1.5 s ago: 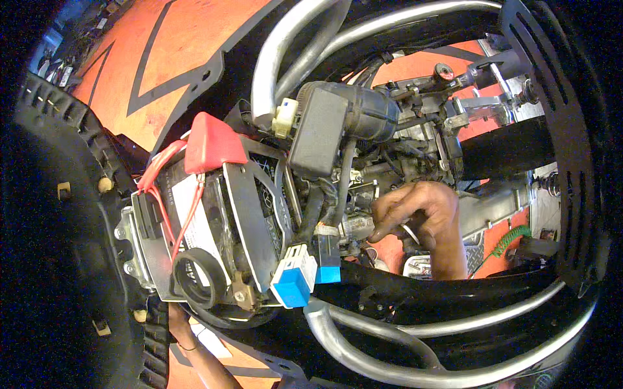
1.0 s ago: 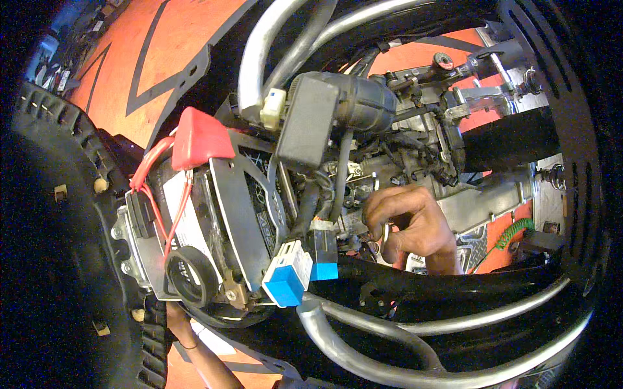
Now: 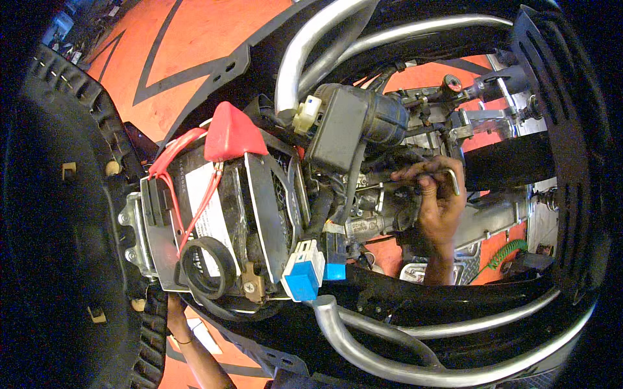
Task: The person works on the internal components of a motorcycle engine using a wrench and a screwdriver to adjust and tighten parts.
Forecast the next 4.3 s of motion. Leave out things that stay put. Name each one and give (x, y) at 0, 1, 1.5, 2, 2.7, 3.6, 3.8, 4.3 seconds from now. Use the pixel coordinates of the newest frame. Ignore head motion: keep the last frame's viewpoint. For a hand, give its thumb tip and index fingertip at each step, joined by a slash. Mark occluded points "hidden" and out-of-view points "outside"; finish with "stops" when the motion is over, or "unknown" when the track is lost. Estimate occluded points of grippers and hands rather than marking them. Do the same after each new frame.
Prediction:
silver L-shaped hex key: (444, 172) (403, 177) (415, 188) (412, 177) hidden (391, 157) (419, 168) (433, 159)
right hand: (425, 171)/(429, 163) (384, 184)/(372, 168) (431, 182)/(389, 185) (412, 194)/(397, 182) (387, 153)/(388, 148) (395, 164)/(397, 151) (422, 163)/(421, 148) (418, 157)/(423, 152)

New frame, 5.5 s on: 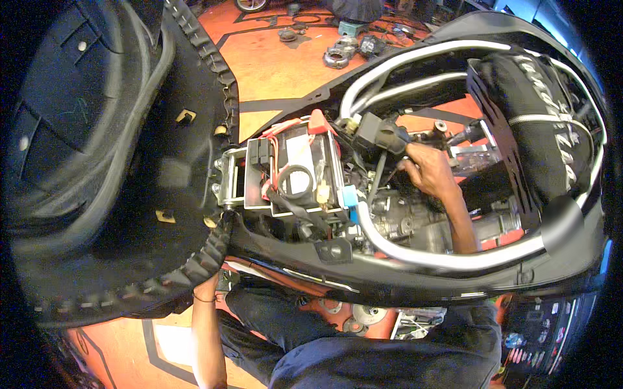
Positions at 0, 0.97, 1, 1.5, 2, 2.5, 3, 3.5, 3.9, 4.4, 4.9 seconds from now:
black tubular socket wrench: hidden (429, 317) (429, 317) (429, 317) (442, 288) (456, 239) (468, 163) (455, 151) (442, 143) (435, 168) (440, 177)
right hand: (402, 165)/(414, 160) (465, 300)/(470, 299) (457, 305)/(462, 305) (416, 323)/(418, 323) (417, 317)/(412, 327) (478, 259)/(480, 253) (461, 157)/(459, 152) (449, 147)/(449, 141) (438, 140)/(436, 138) (430, 171)/(431, 169) (442, 179)/(439, 188)

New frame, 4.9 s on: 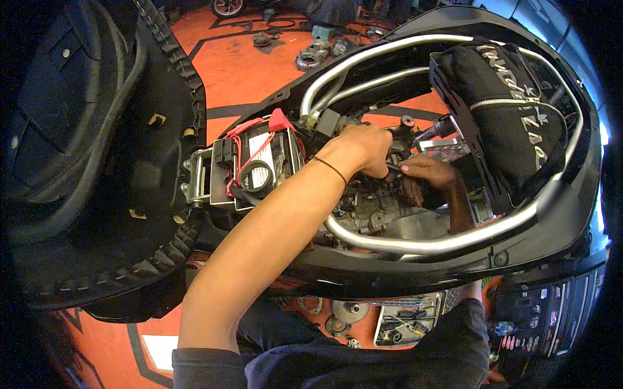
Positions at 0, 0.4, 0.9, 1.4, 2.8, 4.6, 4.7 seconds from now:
black tubular socket wrench: (399, 168) (403, 169) (395, 174) (387, 191) hidden hidden hidden
left hand: (370, 166)/(372, 158) (360, 158)/(365, 156) (358, 159)/(367, 154) (355, 165)/(364, 156) (372, 147)/(375, 135) (395, 125)/(393, 118) (395, 125)/(394, 117)
right hand: (402, 171)/(400, 180) (400, 162)/(386, 185) (393, 162)/(389, 177) (387, 171)/(382, 189) (373, 166)/(374, 155) (367, 203)/(365, 193) (367, 203)/(364, 193)

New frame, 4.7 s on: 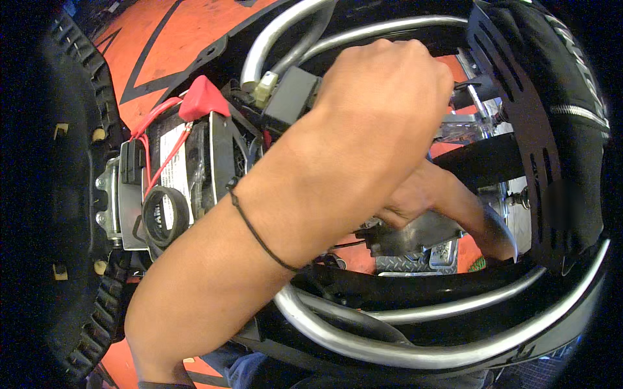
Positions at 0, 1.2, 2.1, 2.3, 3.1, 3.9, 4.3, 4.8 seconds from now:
black tubular socket wrench: hidden hidden (389, 145) (387, 150) (402, 173) (412, 202) (402, 187) (426, 171)
left hand: (427, 104)/(425, 89) (385, 137)/(380, 162) (387, 172)/(363, 166) (378, 218)/(345, 191) (355, 216)/(357, 197) (352, 213)/(360, 193) (351, 206)/(359, 184) (391, 176)/(372, 150)
right hand: (363, 215)/(360, 200) (346, 206)/(362, 187) (421, 83)/(417, 98) (427, 85)/(427, 117) (459, 120)/(453, 150) (483, 179)/(467, 210) (476, 161)/(462, 180) (408, 167)/(397, 153)

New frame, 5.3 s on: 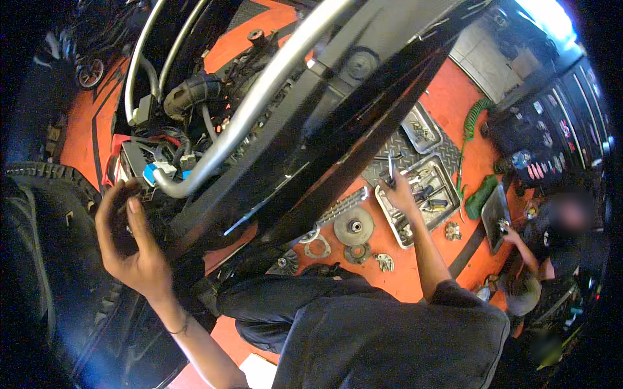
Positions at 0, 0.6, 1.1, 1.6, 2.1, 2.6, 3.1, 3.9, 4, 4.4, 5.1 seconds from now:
left hand: (132, 199)/(120, 183) (159, 244)/(151, 235) (154, 260)/(144, 252) (163, 249)/(155, 240) (161, 252)/(153, 245) (156, 266)/(147, 256) (179, 292)/(169, 283) (179, 286)/(170, 278) (179, 287)/(171, 279) (177, 285)/(168, 277) (170, 270)/(163, 262)
right hand: (380, 181)/(385, 175) (394, 216)/(400, 209) (251, 138)/(255, 134) (249, 151)/(248, 141) (252, 188)/(238, 161) (253, 192)/(238, 162) (258, 190)/(239, 160) (262, 186)/(246, 164) (262, 183)/(251, 168) (258, 181)/(254, 169) (259, 163)/(251, 151)

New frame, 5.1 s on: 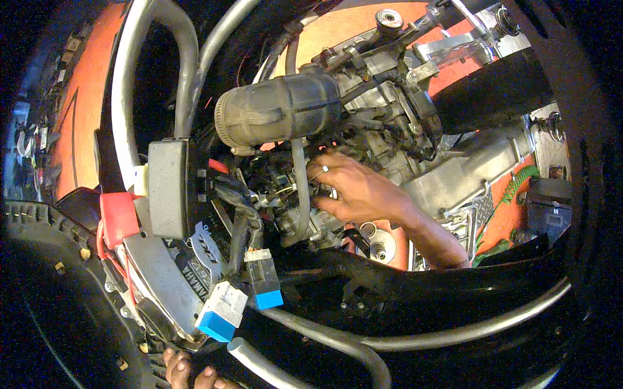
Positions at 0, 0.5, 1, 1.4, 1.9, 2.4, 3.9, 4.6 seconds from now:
silver L-shaped hex key: (333, 194) (320, 196) (330, 197) (330, 198) hidden hidden (319, 202) (320, 201)
left hand: (218, 374)/(204, 361) (217, 379)/(202, 367) (224, 381)/(208, 367) outside/(204, 376) (230, 383)/(214, 370) outside/(217, 375) (218, 380)/(203, 366) (218, 373)/(207, 361)
right hand: (321, 204)/(310, 176) (312, 209)/(299, 180) (321, 206)/(318, 183) (322, 202)/(315, 189) (328, 210)/(320, 193) (328, 218)/(326, 182) (314, 216)/(305, 189) (315, 214)/(306, 192)

